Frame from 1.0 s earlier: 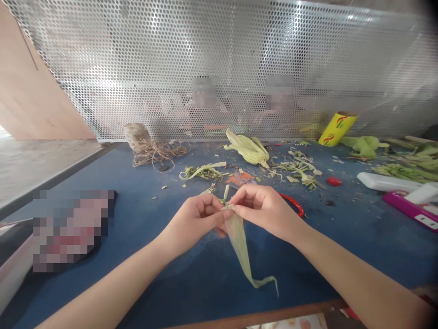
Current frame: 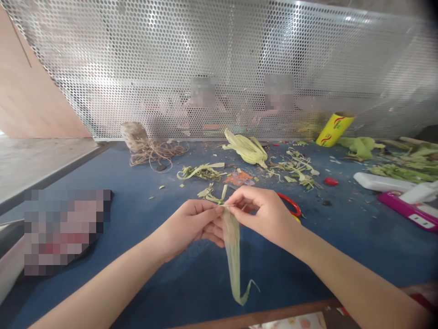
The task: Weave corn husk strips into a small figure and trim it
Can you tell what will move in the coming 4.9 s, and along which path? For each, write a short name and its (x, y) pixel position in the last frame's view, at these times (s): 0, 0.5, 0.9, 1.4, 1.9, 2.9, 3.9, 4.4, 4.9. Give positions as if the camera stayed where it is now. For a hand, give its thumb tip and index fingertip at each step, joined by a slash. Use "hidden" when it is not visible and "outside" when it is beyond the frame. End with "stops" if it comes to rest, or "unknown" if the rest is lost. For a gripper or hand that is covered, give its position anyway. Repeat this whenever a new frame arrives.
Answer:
wide pale green corn husk strip: (232, 242) (230, 242) (231, 244) (231, 236) (233, 235) (232, 238) (239, 239) (234, 233) (234, 238)
left hand: (232, 210)/(232, 226) (229, 207)/(238, 220) (232, 209)/(239, 217) (230, 208)/(231, 214) (229, 210)/(229, 226) (228, 206)/(229, 223) (233, 211)/(231, 227) (231, 214)/(225, 217) (229, 209)/(225, 219)
right hand: (231, 211)/(226, 212) (229, 213)/(224, 215) (228, 214)/(223, 210) (228, 208)/(221, 203) (226, 208)/(224, 204) (226, 211)/(223, 206) (228, 209)/(224, 211) (228, 210)/(223, 208) (229, 213)/(220, 208)

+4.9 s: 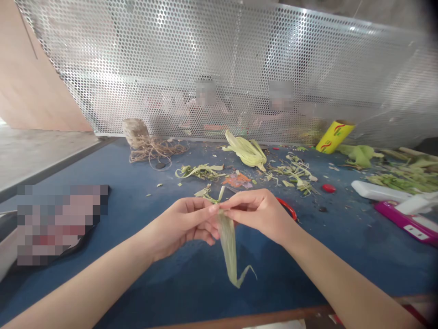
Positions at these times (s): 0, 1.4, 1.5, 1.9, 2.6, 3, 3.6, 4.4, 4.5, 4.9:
wide pale green corn husk strip: (228, 239) (225, 240) (231, 242) (232, 242) (229, 238) (228, 239) (226, 233) (225, 233) (223, 233) (225, 229)
left hand: (224, 210)/(221, 219) (227, 220)/(222, 212) (228, 215)/(225, 214) (228, 220)/(230, 211) (225, 229)/(231, 210) (223, 223)/(228, 209) (224, 226)/(225, 204) (224, 214)/(221, 203) (223, 213)/(220, 202) (225, 218)/(223, 206)
right hand: (224, 214)/(216, 208) (219, 221)/(226, 211) (220, 223)/(227, 212) (221, 217)/(225, 214) (221, 224)/(221, 220) (222, 222)/(219, 219) (221, 221)/(219, 218) (221, 208)/(223, 209) (220, 213)/(222, 208) (222, 215)/(222, 211)

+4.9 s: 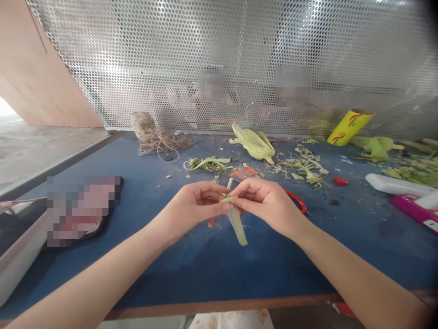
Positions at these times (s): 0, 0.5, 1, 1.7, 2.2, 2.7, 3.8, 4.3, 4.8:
wide pale green corn husk strip: (235, 218) (235, 216) (233, 212) (235, 210) (234, 208) (233, 202) (231, 198) (224, 187) (218, 181)
scissors with red and yellow handles: (294, 201) (294, 201) (294, 201) (294, 201) (294, 201) (294, 201) (294, 201) (270, 201) (270, 201)
left hand: (235, 207)/(232, 196) (236, 209)/(230, 194) (235, 205)/(229, 192) (234, 206)/(230, 191) (235, 207)/(231, 193) (234, 202)/(230, 188) (228, 200)/(232, 186) (223, 190)/(225, 186) (217, 183)/(219, 180)
right hand: (232, 204)/(232, 201) (230, 206)/(230, 199) (230, 203)/(229, 198) (231, 205)/(230, 199) (231, 205)/(231, 198) (233, 200)/(235, 194) (231, 206)/(230, 191) (262, 199)/(265, 193) (282, 206)/(272, 196)

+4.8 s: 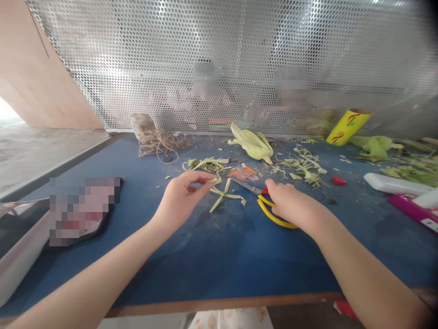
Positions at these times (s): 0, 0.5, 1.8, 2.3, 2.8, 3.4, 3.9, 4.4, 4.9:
wide pale green corn husk strip: (216, 181) (205, 171) (210, 177) (212, 181) (209, 184) (209, 184) (200, 171) (202, 171) (211, 179)
scissors with red and yellow handles: (268, 201) (263, 185) (252, 186) (253, 192) (247, 189) (241, 186) (250, 188) (257, 177) (261, 172)
left hand: (215, 183)/(217, 180) (201, 173)/(202, 172) (204, 178)/(207, 177) (205, 179)/(212, 181) (200, 181)/(208, 185) (201, 187)/(209, 190) (193, 173)/(196, 174) (195, 172)/(201, 174) (198, 181)/(209, 186)
right hand: (280, 206)/(270, 196) (259, 193)/(266, 178) (249, 198)/(252, 183) (247, 207)/(250, 184) (243, 210)/(245, 193) (247, 211)/(243, 194) (250, 212)/(249, 192) (257, 199)/(257, 181) (250, 200)/(249, 180)

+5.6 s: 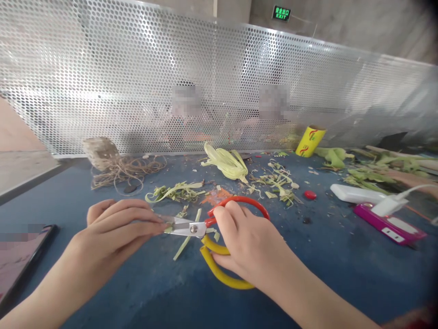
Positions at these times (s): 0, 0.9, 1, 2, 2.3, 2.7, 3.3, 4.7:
wide pale green corn husk strip: (168, 227) (146, 203) (147, 202) (138, 201) (132, 201) (136, 202) (180, 235) (192, 218)
scissors with red and yellow handles: (212, 234) (246, 221) (245, 221) (259, 245) stops
cross-shaped corn husk figure: (189, 237) (189, 237) (189, 237) (189, 237) (189, 237) (189, 237) (189, 237) (187, 227)
left hand: (151, 231)/(164, 233) (147, 209)/(144, 201) (146, 207)/(146, 198) (140, 205)/(148, 196) (138, 203)/(144, 198) (144, 207)/(146, 201) (177, 236)/(174, 203) (179, 236)/(179, 232)
right hand: (216, 242)/(217, 216) (250, 223)/(250, 206) (248, 223)/(249, 206) (176, 234)/(174, 236) (188, 214)/(184, 215) (259, 179)/(253, 170) (181, 244)/(170, 232) (196, 220)/(194, 220)

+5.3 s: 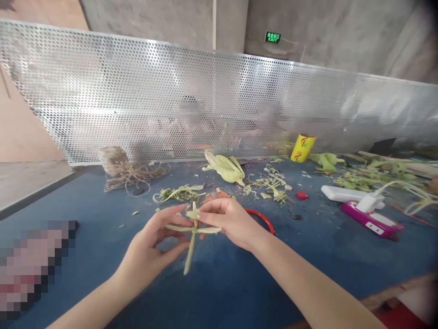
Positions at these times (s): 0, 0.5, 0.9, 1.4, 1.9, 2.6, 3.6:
wide pale green corn husk strip: (193, 215) (191, 216) (186, 229) (194, 212) (199, 206) (189, 225) (188, 226)
cross-shaped corn husk figure: (194, 230) (189, 230) (185, 239) (182, 229) stops
left hand: (187, 239)/(187, 210) (191, 238)/(183, 208) (193, 244)/(187, 228) (191, 234)/(185, 224) (186, 229)/(184, 212) (186, 227)/(167, 212) (180, 234)/(185, 218)
right hand: (196, 217)/(195, 219) (195, 220)/(195, 218) (189, 234)/(189, 228) (196, 214)/(194, 219) (201, 207)/(199, 210) (191, 227)/(191, 230) (190, 231)/(191, 232)

